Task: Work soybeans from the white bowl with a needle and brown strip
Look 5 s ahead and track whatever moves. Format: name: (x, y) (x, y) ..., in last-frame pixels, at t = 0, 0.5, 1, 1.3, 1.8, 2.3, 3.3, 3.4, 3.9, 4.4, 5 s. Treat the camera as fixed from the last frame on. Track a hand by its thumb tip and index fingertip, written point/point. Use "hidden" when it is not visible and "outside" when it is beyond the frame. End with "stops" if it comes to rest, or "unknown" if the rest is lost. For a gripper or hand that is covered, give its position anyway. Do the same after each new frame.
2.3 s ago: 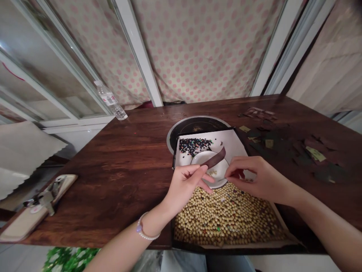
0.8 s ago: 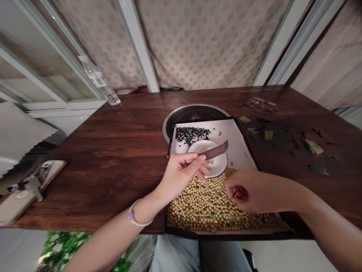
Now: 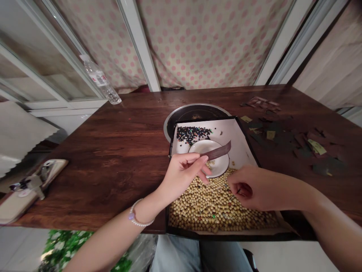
brown strip: (218, 152) (217, 152) (218, 152) (218, 152) (218, 152) (218, 152) (218, 152) (219, 152) (215, 158) (211, 163) (222, 163)
thin needle: hidden hidden hidden hidden hidden hidden hidden hidden hidden (219, 162) (219, 170)
single yellow soybean: hidden hidden hidden hidden hidden hidden hidden hidden hidden (215, 163) (214, 170)
left hand: (209, 158)/(214, 174) (209, 158)/(214, 174) (209, 158)/(213, 174) (209, 159)/(214, 175) (209, 158)/(214, 174) (209, 158)/(214, 174) (210, 159)/(214, 174) (210, 159)/(214, 175) (209, 159)/(204, 178) (210, 164)/(207, 151) (215, 172)/(212, 176)
right hand: (246, 196)/(247, 200) (247, 195)/(247, 198) (247, 194)/(247, 197) (248, 193)/(247, 196) (248, 191)/(246, 195) (247, 194)/(247, 198) (245, 198)/(245, 203) (242, 197)/(243, 201) (223, 189)/(223, 193) (221, 163)/(221, 165) (228, 178)/(220, 174)

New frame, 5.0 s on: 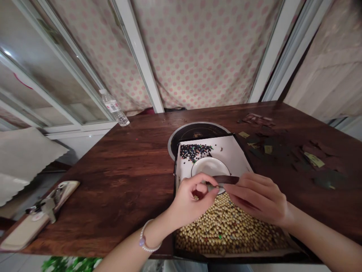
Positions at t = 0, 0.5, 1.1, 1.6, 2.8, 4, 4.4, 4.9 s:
brown strip: (225, 180) (226, 179) (227, 179) (223, 179) (219, 178) (223, 180) (213, 160) (218, 166)
thin needle: (222, 187) (225, 189) (225, 189) (224, 190) (223, 189) (226, 161) (229, 155) (231, 155)
single yellow soybean: (218, 187) (218, 187) (219, 188) (218, 190) (220, 190) hidden hidden (227, 154)
left hand: (219, 189)/(217, 193) (219, 189)/(218, 191) (219, 191)/(220, 191) (217, 195)/(219, 193) (217, 192)/(222, 189) (212, 183)/(217, 170) (206, 170)/(206, 161) (214, 182)/(213, 169)
right hand: (232, 195)/(224, 191) (234, 195)/(228, 196) (235, 195)/(228, 195) (233, 194)/(232, 197) (226, 191)/(229, 195) (228, 164)/(228, 166) (233, 161)/(233, 161) (233, 156)/(231, 160)

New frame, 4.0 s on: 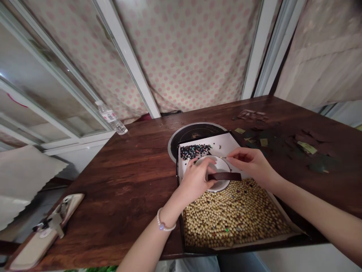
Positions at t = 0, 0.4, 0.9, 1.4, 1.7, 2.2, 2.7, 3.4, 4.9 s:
brown strip: (225, 176) (213, 157) (218, 163) (222, 192) (221, 189) (216, 177) (214, 176) (216, 178) (218, 180)
thin needle: (225, 158) (227, 151) (229, 152) (223, 174) (224, 169) (219, 175) (217, 171) (218, 173) (222, 178)
single yellow soybean: hidden hidden (225, 151) (220, 175) (220, 169) (215, 176) (213, 172) (215, 174) (216, 179)
left hand: (215, 181)/(218, 167) (207, 168)/(206, 159) (215, 179)/(213, 166) (223, 185)/(221, 184) (224, 192)/(219, 172) (222, 186)/(219, 170) (220, 183)/(217, 167) (221, 185)/(219, 172) (221, 187)/(222, 176)
right hand: (227, 160)/(227, 162) (232, 156)/(232, 157) (231, 152)/(229, 156) (226, 177)/(226, 176) (226, 173)/(224, 172) (227, 175)/(223, 177) (230, 174)/(221, 175) (230, 178)/(222, 179) (227, 179)/(229, 183)

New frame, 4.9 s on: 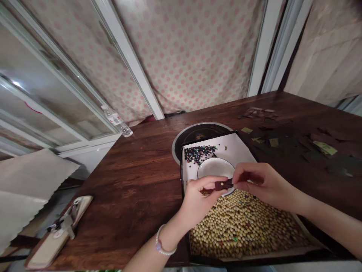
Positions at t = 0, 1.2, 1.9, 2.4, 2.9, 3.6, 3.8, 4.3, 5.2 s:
brown strip: (224, 185) (224, 183) (225, 176) (227, 169) (223, 162) (220, 163) (219, 165) (220, 162) (224, 164)
thin needle: (228, 183) (225, 189) (227, 175) (227, 175) (225, 181) (226, 178) (228, 176) (226, 180) (226, 183)
single yellow soybean: (222, 184) (221, 188) (222, 173) (222, 172) (219, 180) (221, 177) (223, 174) (221, 181) (222, 184)
left hand: (227, 193)/(229, 180) (227, 192)/(226, 178) (219, 180)/(222, 169) (218, 179)/(218, 177) (219, 179)/(214, 180) (221, 181)/(220, 184) stops
right hand: (234, 184)/(236, 189) (234, 187)/(232, 193) (238, 177)/(232, 181) (235, 178)/(231, 179) (231, 183)/(229, 186) (232, 183)/(231, 186) (233, 181)/(232, 186) stops

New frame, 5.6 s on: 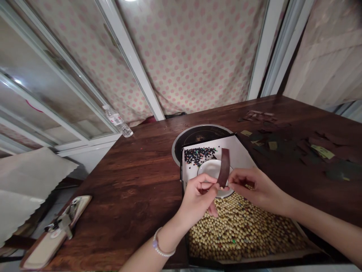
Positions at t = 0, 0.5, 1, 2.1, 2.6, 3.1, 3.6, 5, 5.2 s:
thin needle: (226, 187) (226, 188) (229, 177) (228, 184) (228, 181) (229, 180) (228, 184) stops
single yellow soybean: (221, 188) (222, 190) (225, 179) (224, 187) (224, 184) (225, 182) (223, 187) hidden hidden
right hand: (231, 183)/(233, 189) (232, 183)/(233, 189) (233, 180)/(233, 185) (234, 182)/(234, 189) (233, 181)/(234, 187) (233, 181)/(233, 186) (233, 182)/(234, 187) (242, 194)/(232, 192) (245, 197)/(231, 194)

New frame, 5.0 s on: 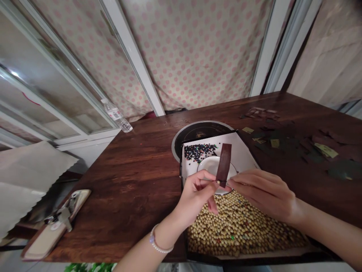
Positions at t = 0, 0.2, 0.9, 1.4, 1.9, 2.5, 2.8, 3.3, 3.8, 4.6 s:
brown strip: (225, 164) (223, 163) (223, 163) (223, 164) (221, 161) (225, 164) (212, 156) (165, 165) (152, 199) (158, 194)
thin needle: (227, 183) (228, 182) (229, 182) (228, 185) (229, 187) (229, 184) (230, 164) (260, 176) (294, 190) (343, 212)
single yellow soybean: hidden hidden (222, 182) (222, 185) (223, 186) (224, 186) (240, 186) (267, 186) (292, 186) (336, 209)
left hand: (222, 184)/(217, 183) (220, 182)/(215, 183) (220, 183)/(216, 184) (220, 183)/(215, 183) (218, 181)/(213, 184) (223, 185)/(218, 187) (211, 173)/(206, 177) (169, 185)/(169, 183) (153, 220)/(156, 211) (159, 216)/(159, 209)
right hand: (242, 191)/(231, 189) (245, 194)/(231, 191) (245, 191)/(235, 186) (248, 192)/(234, 187) (249, 194)/(237, 191) (239, 184)/(234, 186) (235, 168)/(234, 168) (283, 179)/(279, 176) (299, 198)/(294, 191) (351, 229)/(340, 215)

